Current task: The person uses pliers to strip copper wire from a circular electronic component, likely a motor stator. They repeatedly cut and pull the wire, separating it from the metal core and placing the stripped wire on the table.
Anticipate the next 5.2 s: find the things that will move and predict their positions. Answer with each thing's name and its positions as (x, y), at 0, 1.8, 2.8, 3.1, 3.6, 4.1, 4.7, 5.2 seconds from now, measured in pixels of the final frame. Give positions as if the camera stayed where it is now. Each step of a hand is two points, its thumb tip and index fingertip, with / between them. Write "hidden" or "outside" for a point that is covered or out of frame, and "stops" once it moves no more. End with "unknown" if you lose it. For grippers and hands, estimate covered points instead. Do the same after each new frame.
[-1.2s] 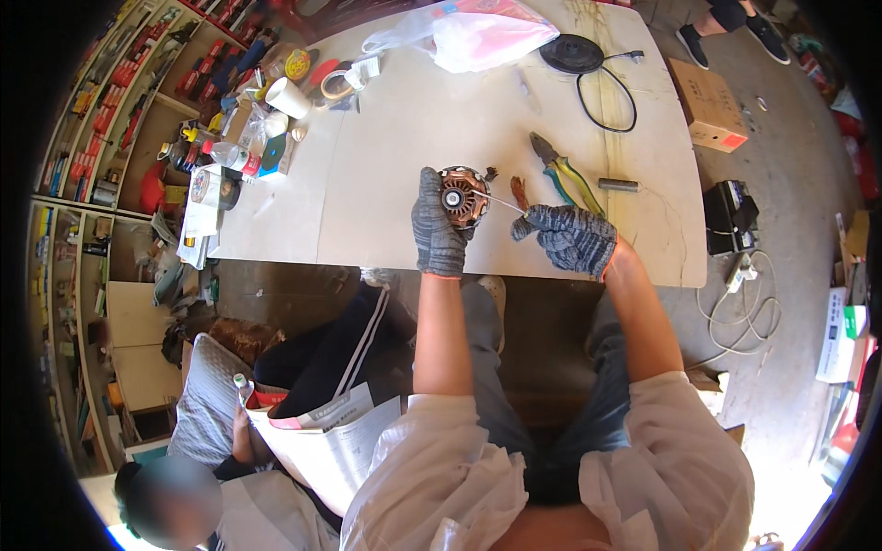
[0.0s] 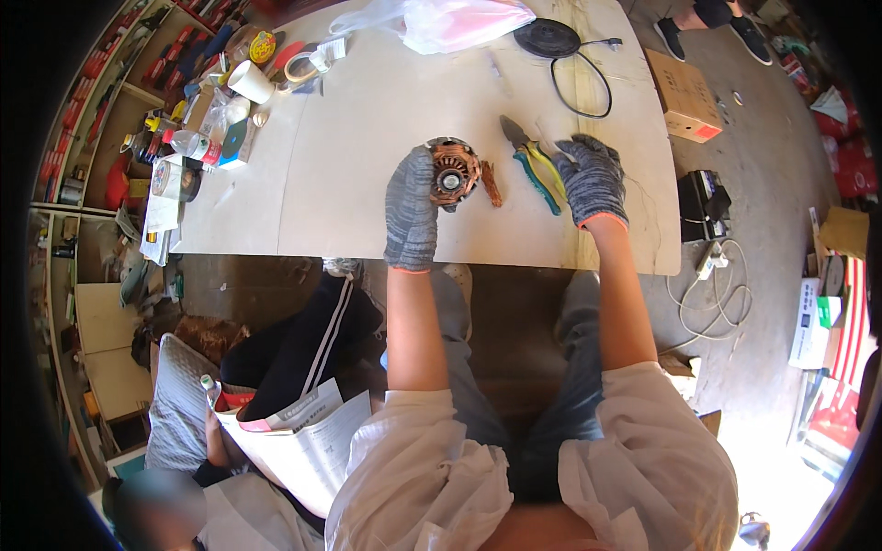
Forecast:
round copper-wound motor stator: (451, 174) (497, 222) (486, 199) (482, 201) (473, 185) (506, 222) (454, 199) (484, 212)
left hand: (418, 151)/(446, 151) (489, 197)/(493, 202) (508, 226)/(504, 194) (501, 227)/(501, 197) (494, 204)/(487, 176) (517, 247)/(523, 220) (467, 213)/(451, 192) (498, 226)/(492, 198)
right hand: (563, 156)/(567, 140) (544, 152)/(536, 145) (525, 170)/(518, 146) (507, 177)/(508, 157) (585, 148)/(598, 138) (595, 137)/(604, 127) (518, 182)/(496, 154) (524, 164)/(519, 155)

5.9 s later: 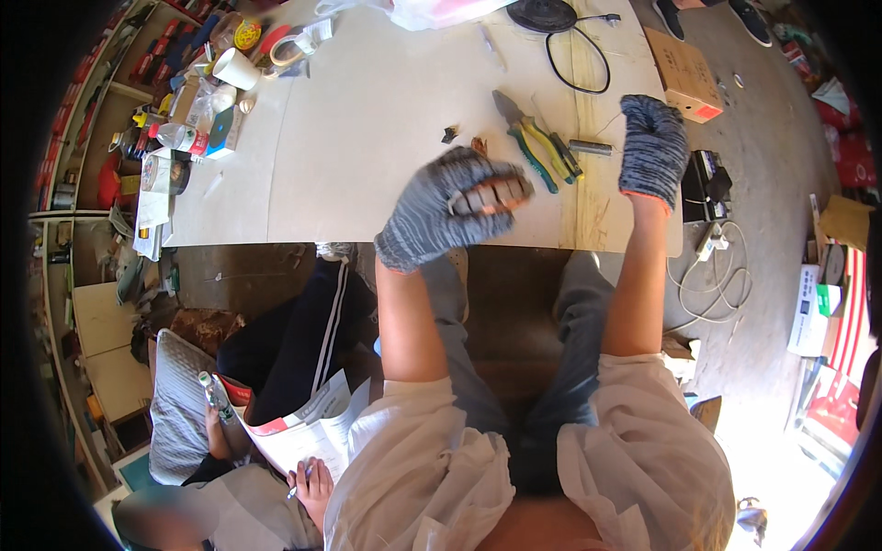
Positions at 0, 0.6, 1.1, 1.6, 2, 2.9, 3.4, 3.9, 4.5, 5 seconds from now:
round copper-wound motor stator: (489, 196) (429, 151) (476, 176) (459, 177) (389, 144) (396, 148) (397, 155) stops
bundle of stripped copper wire: (480, 146) (480, 146) (480, 146) (480, 146) (480, 146) (480, 146) (480, 146) (475, 159) (497, 112) (507, 134)
left hand: (502, 222)/(505, 179) (452, 160)/(434, 133) (494, 197)/(486, 159) (473, 195)/(470, 160) (398, 149)/(380, 131) (411, 143)/(402, 114) (333, 129)/(350, 110) (361, 134)/(366, 113) (465, 164)/(476, 150) (469, 154)/(466, 130)
right hand: (621, 108)/(623, 102) (490, 146)/(492, 105) (512, 142)/(505, 134) (562, 121)/(558, 112) (533, 139)/(536, 132) (519, 152)/(506, 138) (427, 258)/(419, 249) (480, 165)/(497, 150) (511, 134)/(502, 108) (509, 140)/(495, 126)

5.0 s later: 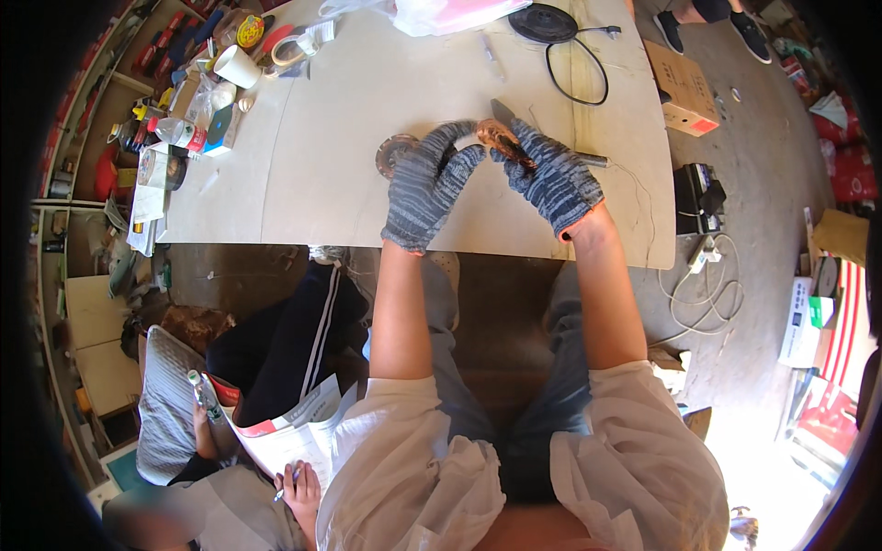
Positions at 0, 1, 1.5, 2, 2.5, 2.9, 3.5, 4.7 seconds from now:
bundle of stripped copper wire: (503, 142) (492, 143) (486, 143) (514, 141) (545, 119) (565, 105) (536, 109) (524, 122)
left hand: (464, 162)/(461, 137) (462, 156)/(459, 153) (478, 175)/(461, 181) (481, 174)/(471, 174) (498, 169)/(498, 161) (534, 145)/(530, 148) (471, 140)/(473, 115) (489, 158)/(497, 138)
right hand: (504, 148)/(491, 134) (500, 147)/(509, 131) (483, 150)/(507, 140) (492, 141)/(524, 140) (523, 152)/(515, 109) (564, 120)/(574, 90) (544, 124)/(546, 98) (530, 130)/(524, 122)

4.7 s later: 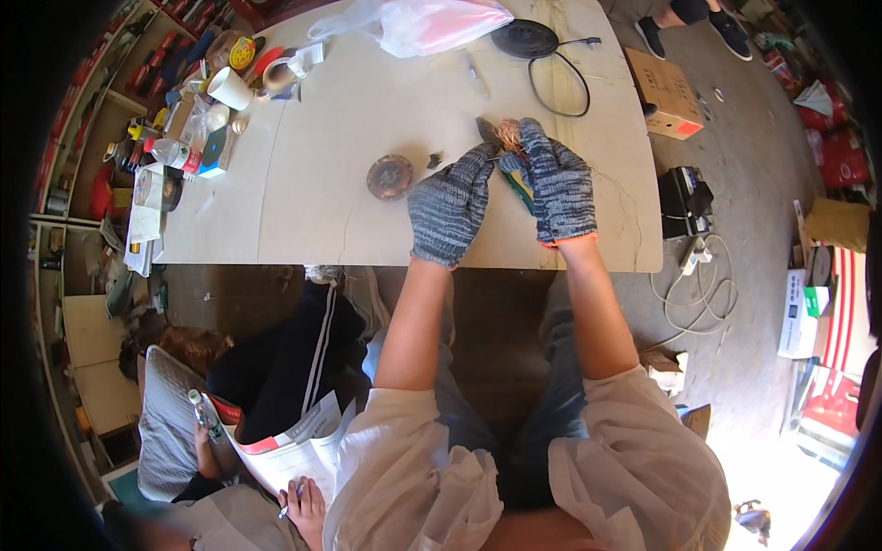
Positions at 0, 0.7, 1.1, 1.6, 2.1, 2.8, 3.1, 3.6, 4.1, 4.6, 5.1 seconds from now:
bundle of stripped copper wire: (511, 138) (484, 199) (497, 164) (507, 166) (491, 152) (488, 209) (481, 208) (507, 161) (486, 182) (493, 180) (504, 158)
left hand: (480, 173)/(487, 153) (450, 178)/(460, 174) (489, 203)/(496, 196) (483, 206)/(489, 207) (472, 202)/(481, 194) (463, 186)/(466, 175) (462, 186)/(455, 178) (478, 204)/(484, 195) (477, 195)/(488, 192) (473, 200)/(483, 194) (496, 219)/(506, 213)
right hand: (517, 144)/(511, 138) (484, 199)/(473, 192) (492, 173)/(493, 159) (515, 141)/(505, 164) (499, 160)/(492, 188) (496, 229)/(472, 191) (490, 228)/(475, 194) (502, 185)/(496, 144) (504, 193)/(492, 162) (496, 183)/(490, 155) (510, 164)/(512, 132)

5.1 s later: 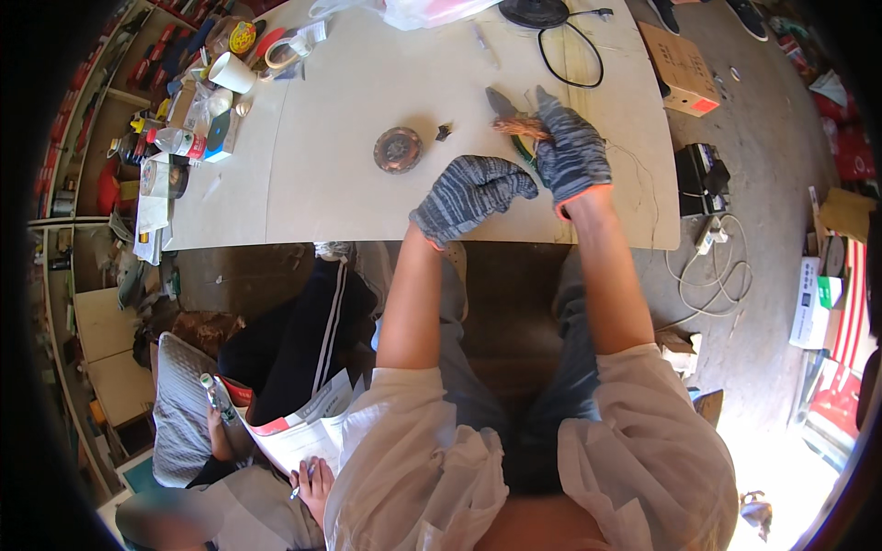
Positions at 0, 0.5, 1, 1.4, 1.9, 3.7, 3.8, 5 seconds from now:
round copper-wound motor stator: (397, 149) (397, 149) (397, 149) (397, 149) (397, 149) (510, 167) (515, 169) (501, 161)
bundle of stripped copper wire: (521, 128) (519, 124) (529, 125) (515, 172) (527, 182) (681, 95) (683, 97) (787, 149)
left hand: (513, 189)/(523, 184) (522, 179)/(530, 174) (504, 181)/(517, 176) (493, 151)/(490, 143) (492, 151)/(498, 142) (536, 199)/(522, 143) (541, 208)/(527, 146) (529, 195)/(507, 133)
right hand: (528, 134)/(529, 101) (532, 134)/(532, 101) (548, 130)/(542, 87) (521, 150)/(523, 130) (532, 144)/(524, 127) (668, 103)/(651, 66) (673, 106)/(650, 58) (773, 159)/(776, 138)

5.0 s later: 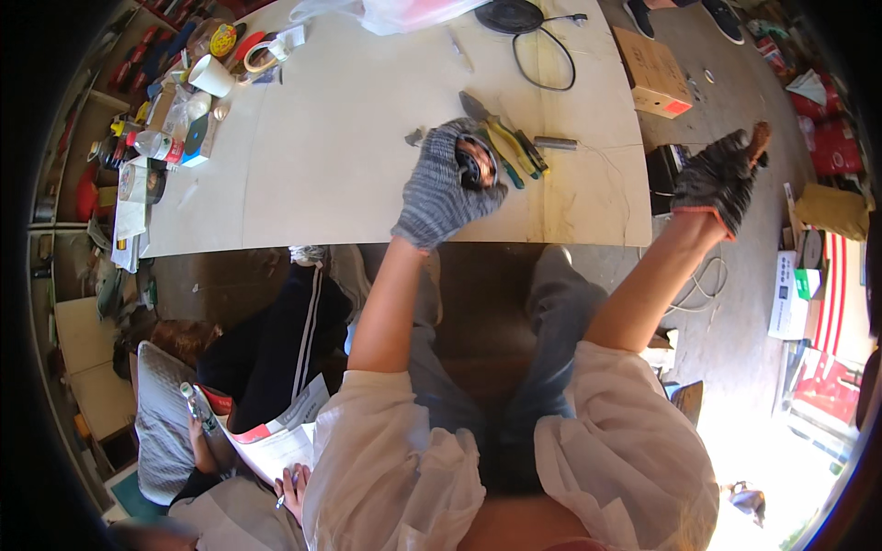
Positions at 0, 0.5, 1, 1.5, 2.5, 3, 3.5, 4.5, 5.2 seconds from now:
round copper-wound motor stator: (475, 163) (486, 165) (425, 133) (390, 127) (385, 164) (389, 175) stops
bundle of stripped copper wire: (757, 145) (844, 199) hidden hidden (773, 149) (787, 168) (740, 145) (566, 108) (575, 133)
left hand: (502, 196)/(481, 136) (495, 172)/(495, 148) (456, 141)/(420, 105) (417, 119)/(386, 96) (403, 180)/(361, 118) (601, 161)/(601, 106) (601, 172)/(613, 163) (524, 189)/(536, 177) (514, 146)/(511, 146)
right hand: (742, 155)/(745, 135) (820, 210)/(820, 187) (821, 159)/(824, 141) unknown

